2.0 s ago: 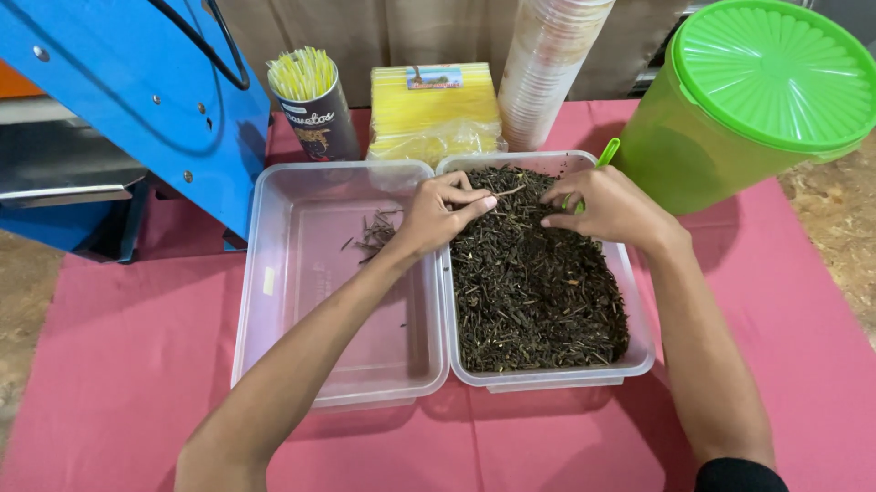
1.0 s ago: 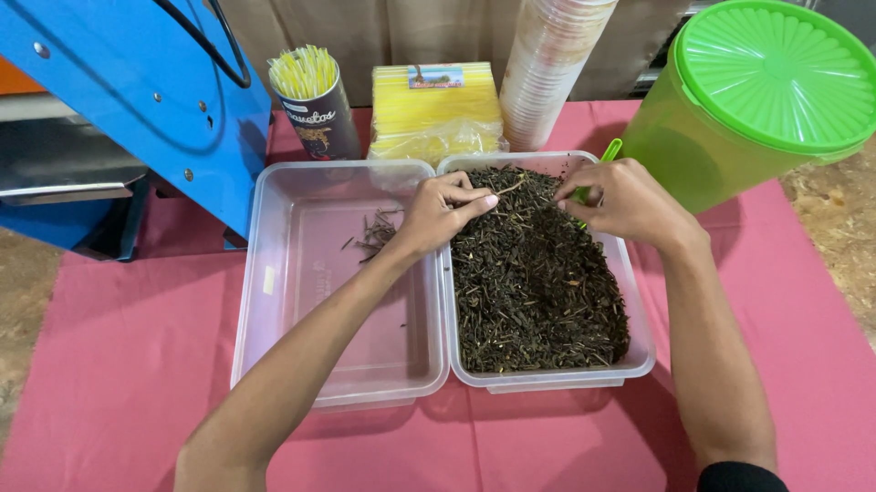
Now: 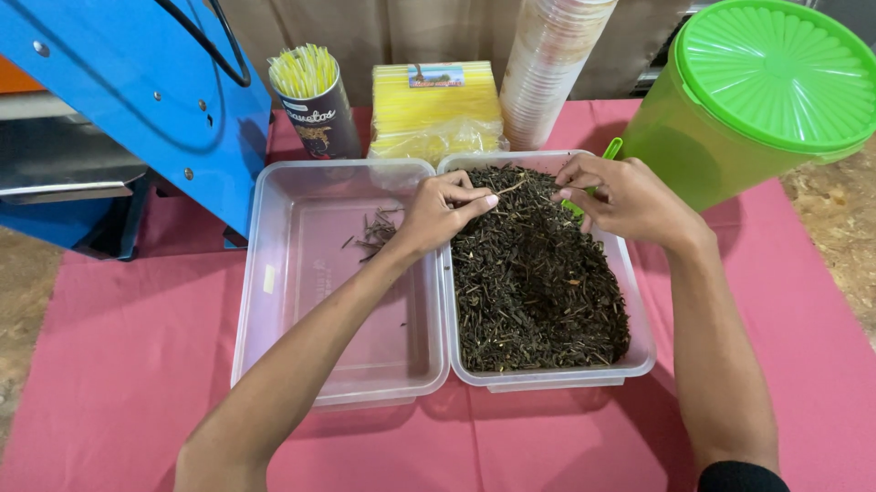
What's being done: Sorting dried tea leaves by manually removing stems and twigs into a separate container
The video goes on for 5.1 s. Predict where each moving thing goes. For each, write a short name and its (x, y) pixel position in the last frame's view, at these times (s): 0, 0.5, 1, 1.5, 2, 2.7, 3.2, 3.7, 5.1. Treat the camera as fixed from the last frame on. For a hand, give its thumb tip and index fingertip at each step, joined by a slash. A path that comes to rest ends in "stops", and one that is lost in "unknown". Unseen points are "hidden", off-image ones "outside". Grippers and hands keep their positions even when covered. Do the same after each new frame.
long pale tea stem: (508, 190) (509, 189) (509, 192) (510, 193) (510, 201) (508, 204) (511, 208) (513, 210) (502, 206)
left hand: (493, 202)/(496, 188) (490, 203)/(494, 189) (493, 203)/(497, 189) (492, 203)/(496, 189) (492, 211)/(499, 198) (491, 210)/(499, 198) (493, 216)/(501, 206) (493, 220)/(505, 210) (497, 212)/(503, 198)
right hand: (568, 203)/(552, 190) (553, 201)/(549, 188) (535, 196)/(529, 184) (531, 197)/(531, 193) (521, 213)/(518, 192) (519, 211)/(504, 191) (514, 219)/(501, 204) (513, 219)/(504, 208) (512, 210)/(500, 201)

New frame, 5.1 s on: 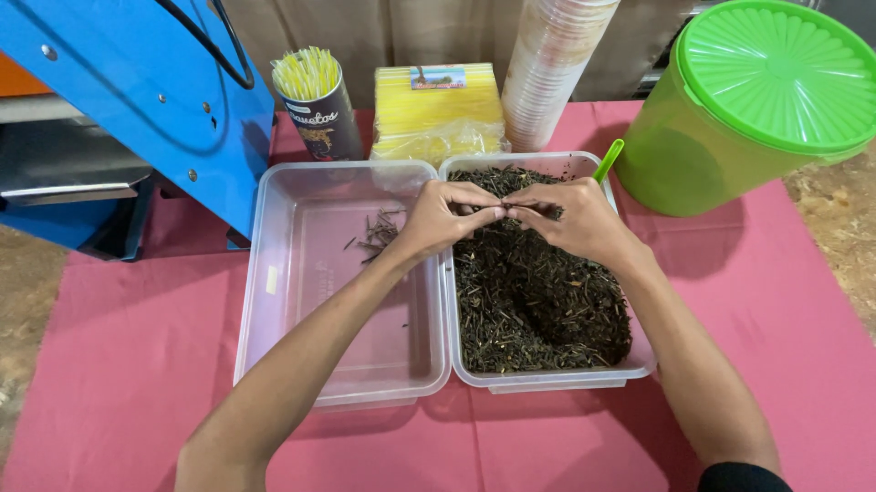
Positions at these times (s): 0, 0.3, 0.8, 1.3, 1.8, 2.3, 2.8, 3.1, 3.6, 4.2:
right hand: (513, 211)/(502, 202) (512, 213)/(498, 198) (513, 216)/(506, 202) (515, 216)/(509, 209) (518, 210)/(513, 198) (530, 200)/(524, 192) (522, 207)/(511, 199) (521, 210)/(509, 203) (518, 209)/(510, 205) (514, 216)/(505, 209)

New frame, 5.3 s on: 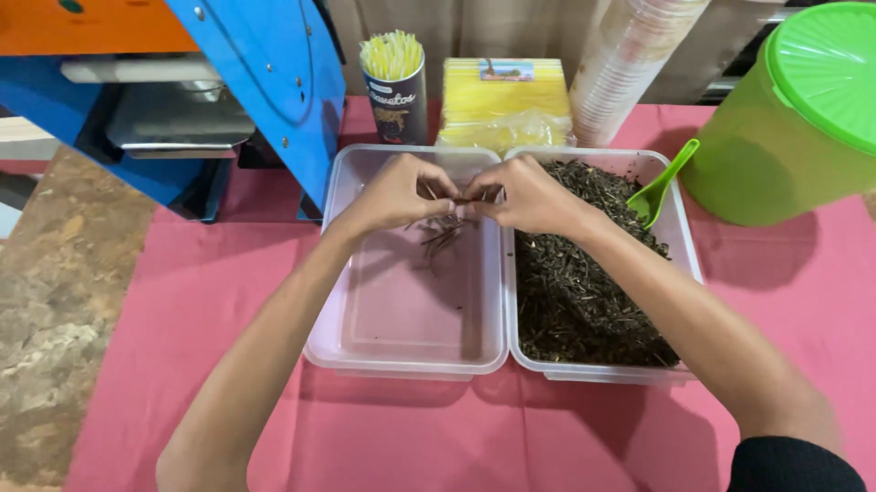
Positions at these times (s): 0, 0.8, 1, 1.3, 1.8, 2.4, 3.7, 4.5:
green plastic scoop: (660, 186) (660, 186) (660, 186) (660, 186) (660, 186) (641, 172) (610, 155) (606, 183)
left hand: (452, 210)/(458, 198) (501, 219)/(507, 214) (506, 222)/(508, 221) (514, 234)/(521, 229) (547, 217)/(551, 215) (559, 201)/(573, 182) (546, 191)/(549, 188) (554, 222)/(554, 221)
right hand: (467, 208)/(462, 203) (548, 187)/(546, 170) (573, 207)/(574, 190) (564, 232)/(561, 209) (571, 208)/(565, 203) (611, 183)/(630, 181) (609, 160)/(606, 151) (600, 182)/(603, 187)

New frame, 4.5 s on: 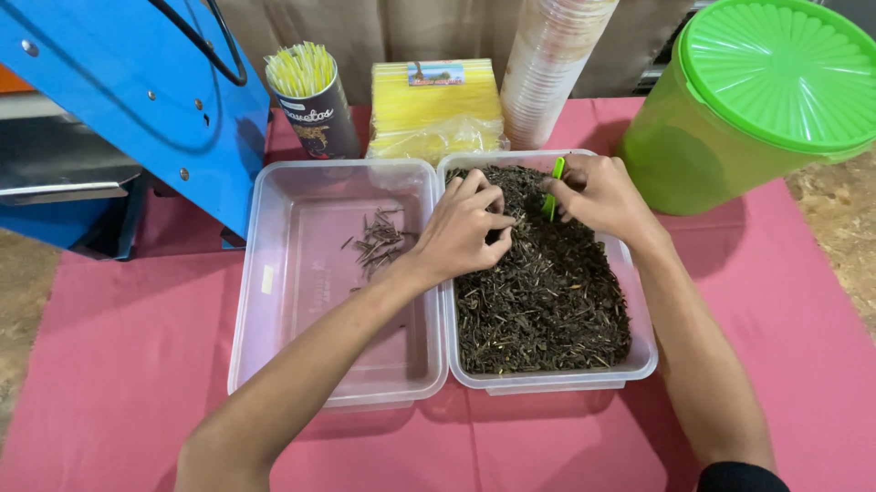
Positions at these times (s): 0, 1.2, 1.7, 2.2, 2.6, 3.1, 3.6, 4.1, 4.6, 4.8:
green plastic scoop: (552, 194) (597, 250) (568, 229) (554, 182) (578, 167) (568, 194) (567, 177) (580, 193) (591, 179) (591, 179)
left hand: (507, 230)/(508, 230) (504, 212)/(505, 211) (505, 213)/(512, 207) (502, 199)/(509, 192) (506, 208)/(512, 204) (504, 209)/(513, 203) (504, 203)/(511, 195) (498, 199)/(512, 187) stops
right hand: (552, 186)/(556, 191) (580, 228)/(600, 224) (551, 211)/(566, 206) (561, 166)/(565, 173) (581, 160)/(581, 148) (562, 192)/(574, 189) (573, 159)/(582, 162) (586, 182)/(599, 154) (504, 243)/(498, 220) (505, 248)/(498, 227)

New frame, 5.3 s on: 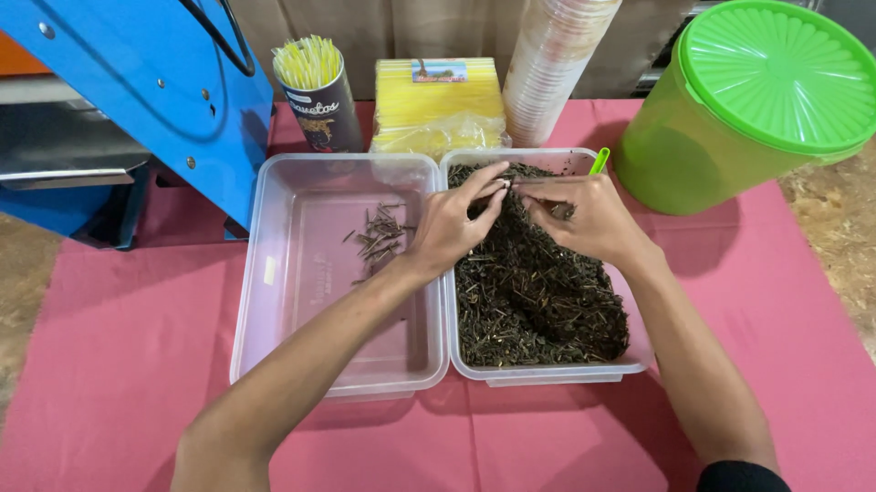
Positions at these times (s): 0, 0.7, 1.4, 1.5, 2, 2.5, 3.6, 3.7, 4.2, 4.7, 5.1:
left hand: (500, 197)/(512, 173) (498, 197)/(513, 189) (500, 200)/(512, 177) (504, 202)/(512, 179) (504, 207)/(520, 177) (508, 204)/(516, 201) stops
right hand: (527, 205)/(516, 196) (524, 190)/(516, 178) (518, 193)/(516, 187) (522, 194)/(513, 192) (522, 200)/(514, 194) (523, 201)/(521, 199) (530, 198)/(519, 189) (529, 197)/(518, 190) (528, 199)/(515, 195) (529, 202)/(515, 198) (525, 204)/(506, 188)

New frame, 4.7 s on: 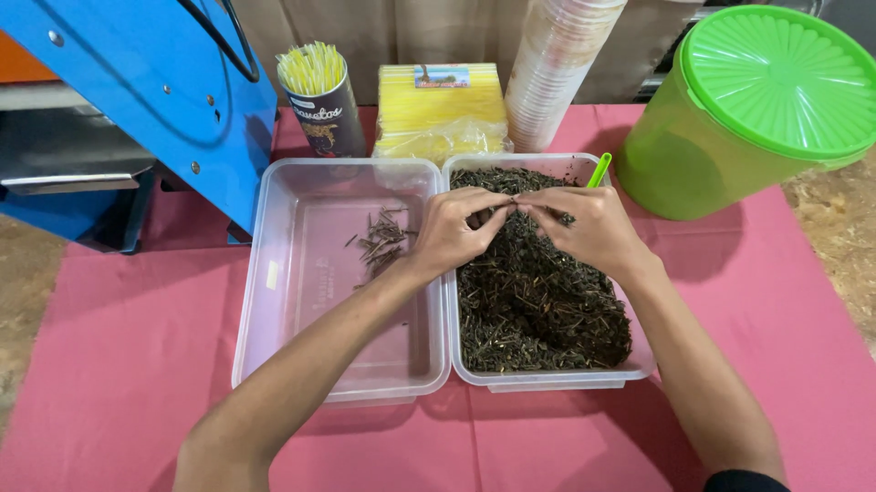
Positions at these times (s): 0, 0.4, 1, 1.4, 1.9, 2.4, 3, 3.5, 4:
left hand: (504, 210)/(512, 204) (508, 203)/(515, 201) (496, 178)/(497, 172) (497, 177)/(498, 172) (498, 179)/(501, 173) (491, 176)/(491, 165) (498, 185)/(500, 171) (505, 196)/(509, 183) (505, 199)/(510, 186)
right hand: (532, 207)/(518, 203) (527, 209)/(509, 193) (508, 237)/(500, 225) (468, 266)/(470, 271) (489, 265)/(489, 260) (520, 206)/(512, 198) (535, 196)/(516, 185) (503, 216)/(509, 174) (504, 212)/(505, 181)

